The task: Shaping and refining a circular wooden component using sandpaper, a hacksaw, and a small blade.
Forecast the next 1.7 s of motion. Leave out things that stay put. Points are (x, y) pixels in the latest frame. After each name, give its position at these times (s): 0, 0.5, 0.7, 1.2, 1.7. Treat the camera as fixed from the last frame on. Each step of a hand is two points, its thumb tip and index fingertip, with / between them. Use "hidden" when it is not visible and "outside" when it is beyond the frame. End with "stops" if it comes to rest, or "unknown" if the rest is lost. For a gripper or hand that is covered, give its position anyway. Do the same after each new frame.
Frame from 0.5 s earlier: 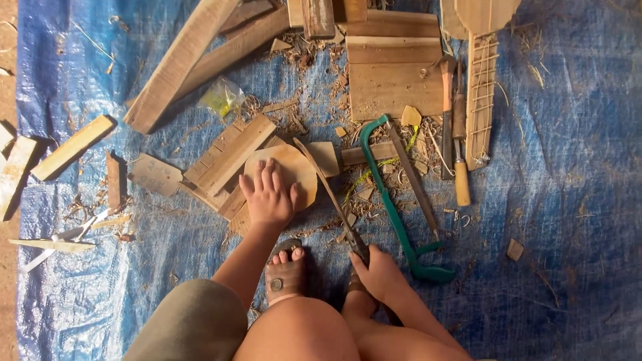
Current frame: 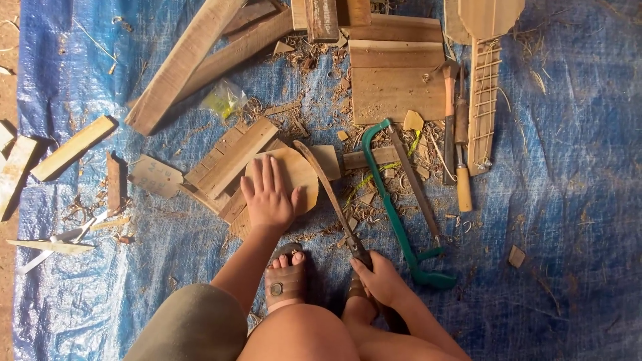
long curved machete with dark handle: (342, 219) (377, 184) (352, 193) (342, 216) (341, 212)
right hand: (353, 262)/(359, 271) (367, 237)/(371, 241) (357, 250)/(369, 255) (353, 260)/(358, 270) (350, 259)/(355, 267)

